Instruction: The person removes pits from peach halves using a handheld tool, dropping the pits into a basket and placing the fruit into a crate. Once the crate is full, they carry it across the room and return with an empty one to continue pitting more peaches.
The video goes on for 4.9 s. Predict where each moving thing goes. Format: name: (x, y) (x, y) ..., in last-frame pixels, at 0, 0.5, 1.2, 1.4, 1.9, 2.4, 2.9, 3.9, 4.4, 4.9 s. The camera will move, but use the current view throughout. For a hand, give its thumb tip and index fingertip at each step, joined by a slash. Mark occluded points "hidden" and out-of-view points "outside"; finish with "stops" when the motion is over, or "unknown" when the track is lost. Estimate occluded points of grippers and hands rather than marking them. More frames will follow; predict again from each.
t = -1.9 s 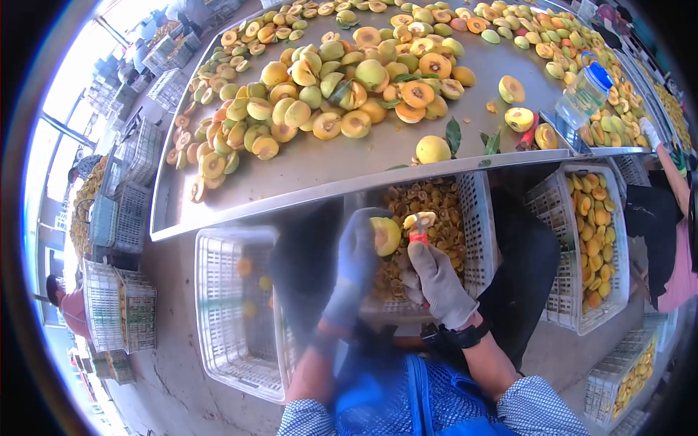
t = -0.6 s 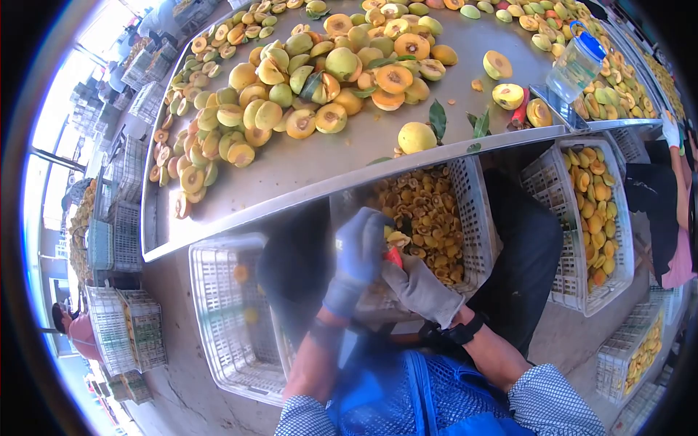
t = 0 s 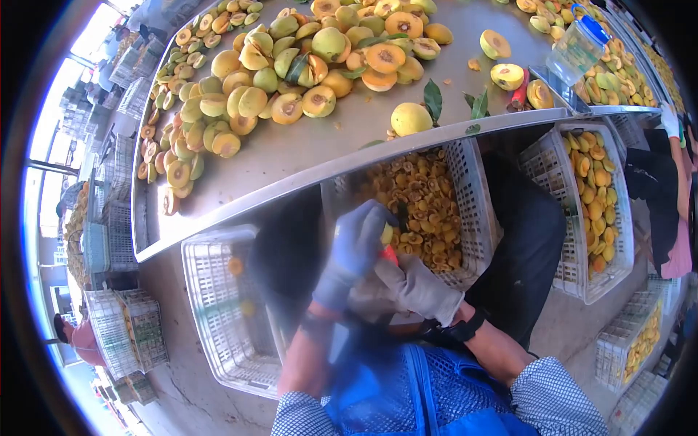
red-handled pitting tool: (389, 254) (387, 258) (388, 266) (397, 272) (406, 252) (443, 233) (404, 224) (404, 250) (395, 281) (410, 306)
yellow-green peach half: (386, 233) (388, 240) (390, 241) (396, 246) hidden hidden hidden hidden hidden hidden
pale yellow peach half: (411, 119) (411, 119) (411, 119) (411, 119) (411, 119) (403, 114) (369, 200) (398, 227) (399, 253) (376, 253)
left hand: (382, 212)/(390, 223) (384, 221)/(392, 227) (370, 216)/(398, 230) (358, 210)/(402, 228) (245, 222)/(237, 209) (404, 121)/(408, 95) (328, 184)/(373, 176) (382, 216)/(409, 206) (400, 234)/(407, 236) (331, 226)/(377, 235)
right hand: (375, 261)/(375, 285) (379, 265)/(378, 295) (381, 274)/(387, 300) (399, 271)/(398, 305) (412, 256)/(406, 282) (440, 240)/(431, 264) (398, 242)/(408, 225) (397, 267)/(384, 271) (380, 297)/(373, 306) (410, 312)/(408, 333)

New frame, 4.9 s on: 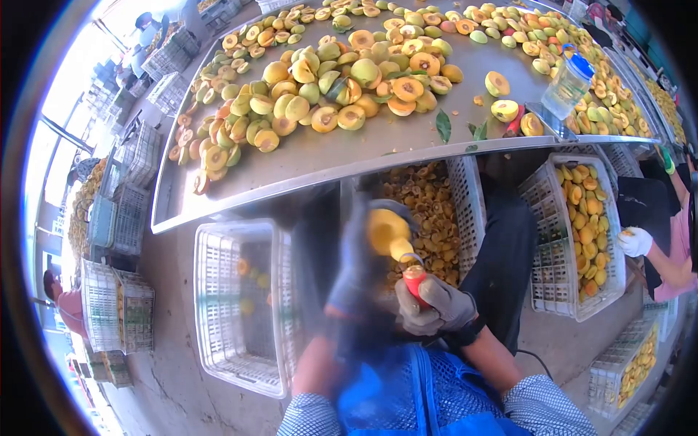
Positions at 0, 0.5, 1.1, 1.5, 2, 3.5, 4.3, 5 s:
red-handled pitting tool: (413, 277) (418, 240) (425, 181) (413, 219) (423, 213) (404, 245) (402, 242) (399, 247)
greenish-yellow peach half: (351, 117) (351, 117) (400, 187) (395, 209) (404, 226) (400, 224) (400, 223) hidden
left hand: (358, 200)/(391, 217) (333, 134)/(314, 119) (397, 207)/(401, 162) (384, 195)/(398, 193) (387, 189)/(405, 204) (403, 208)/(401, 225) (402, 211)/(409, 218) (410, 219)/(412, 225)
right hand: (414, 280)/(409, 305) (417, 244)/(411, 266) (415, 187)/(410, 201) (398, 227)/(397, 226) (411, 222)/(422, 212) (397, 254)/(400, 253) (390, 252)/(385, 268) (389, 253)/(381, 264)

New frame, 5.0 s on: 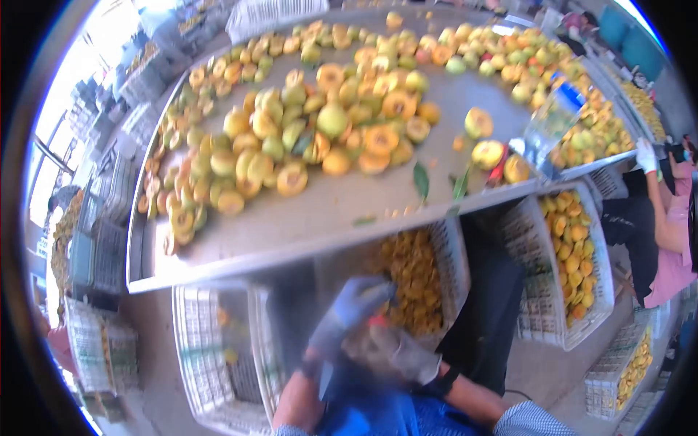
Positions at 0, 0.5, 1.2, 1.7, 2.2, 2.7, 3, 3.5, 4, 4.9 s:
red-handled pitting tool: (378, 323) (364, 347) (392, 312) (395, 299) (372, 292) (374, 292) (374, 294) (377, 312) (373, 321) (376, 327)
yellow peach half: (291, 179) (291, 179) (291, 179) (305, 190) (345, 274) (362, 275) (362, 275) (371, 290) (373, 301) (381, 302)
left hand: (388, 292)/(391, 295) (385, 321)/(392, 319) (241, 289)/(229, 280) (315, 197)/(298, 177) (347, 281)/(348, 256) (352, 274)/(361, 259) (344, 272)/(358, 259) (360, 274)/(380, 279) (367, 279)/(379, 289) (370, 275)/(392, 292)
right hand: (368, 331)/(361, 340) (375, 340)/(364, 347) (396, 320)/(388, 339) (395, 305)/(388, 319) (363, 306)/(359, 305) (369, 305)/(377, 291) (371, 305)/(375, 293) (368, 321)/(364, 320) (363, 329)/(355, 332) (380, 328)/(375, 354)

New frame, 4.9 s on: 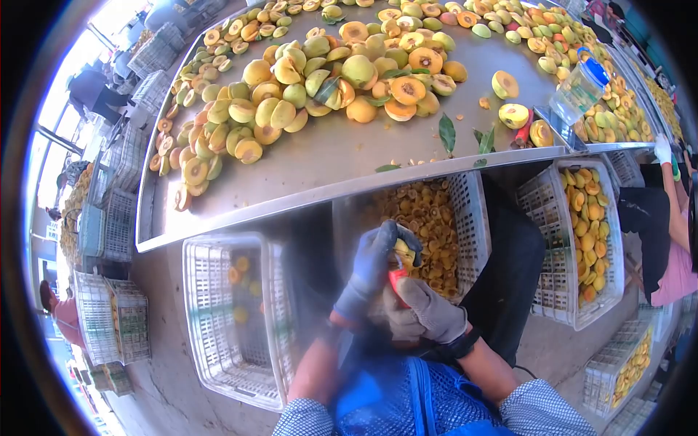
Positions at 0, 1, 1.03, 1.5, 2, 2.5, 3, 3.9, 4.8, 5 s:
red-handled pitting tool: (398, 278) (421, 263) (420, 263) (414, 247) (406, 250) (401, 255) (406, 265) (397, 280) (411, 261) (416, 267)
orange peach half: (362, 109) (366, 108) (366, 109) (363, 204) (393, 230) (398, 227) (403, 240) (404, 255) hidden hidden
left hand: (395, 222)/(415, 243) (378, 125)/(361, 96) (378, 127)/(361, 98) (328, 183)/(354, 176) (368, 210)/(393, 207) (385, 212)/(396, 211) (395, 218)/(414, 232) (390, 232)/(414, 242) (336, 151)/(321, 123) (372, 115)/(360, 88)
right hand: (403, 279)/(396, 308) (418, 268)/(414, 288) (417, 269)/(413, 289) (408, 257)/(409, 259) (396, 264)/(400, 250) (391, 265)/(387, 260) (402, 270)/(392, 288) (404, 280)/(399, 312) (411, 269)/(408, 288) (412, 275)/(409, 288)

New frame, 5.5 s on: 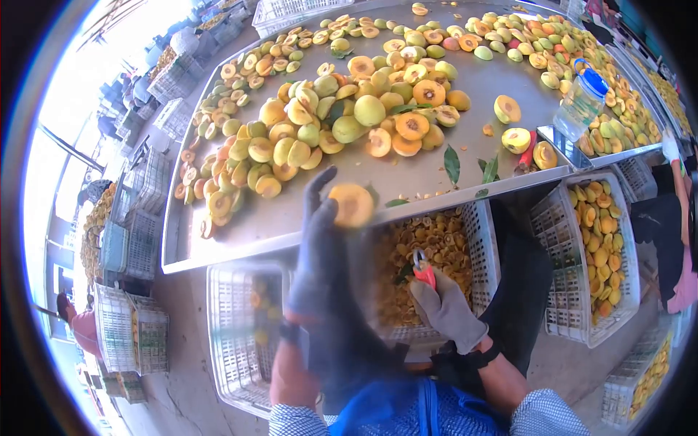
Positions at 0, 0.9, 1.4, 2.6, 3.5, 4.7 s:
red-handled pitting tool: (424, 275) (409, 280) (407, 289) (426, 288) (434, 282) (403, 304)
yellow-orange peach half: (351, 205) (403, 260) (403, 270) (307, 289) hidden hidden
yellow-orange peach half: (377, 143) (377, 143) (377, 143) (377, 143) (387, 165) (401, 283)
left hand: (333, 198)/(336, 175) (388, 236)/(409, 242) (396, 249)/(411, 256) (281, 268)/(308, 271) (391, 165)/(379, 142) (389, 258)/(409, 271)
right hand: (415, 286)/(416, 291) (398, 290)/(402, 283) (398, 299)/(387, 296) (429, 288)/(419, 310) (427, 287)/(424, 301) (391, 313)/(386, 314)

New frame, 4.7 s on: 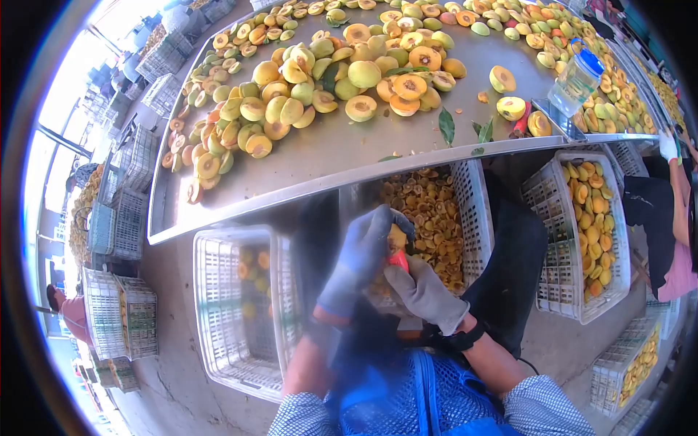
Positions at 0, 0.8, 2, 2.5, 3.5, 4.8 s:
red-handled pitting tool: (398, 261) (407, 272) (409, 214) (408, 224) (404, 247) (419, 250)
green-skinned peach half: (361, 108) (361, 108) (380, 186) (394, 205) (397, 222) hidden
left hand: (384, 208)/(404, 225) (359, 200)/(405, 224) (354, 165)/(377, 165) (371, 187)/(396, 185) (384, 203)/(410, 213) (284, 211)/(280, 208)
right hand: (386, 269)/(380, 273) (419, 271)/(411, 291) (398, 229)/(402, 216) (401, 236)/(409, 228) (401, 254)/(387, 267) (420, 250)/(410, 275)

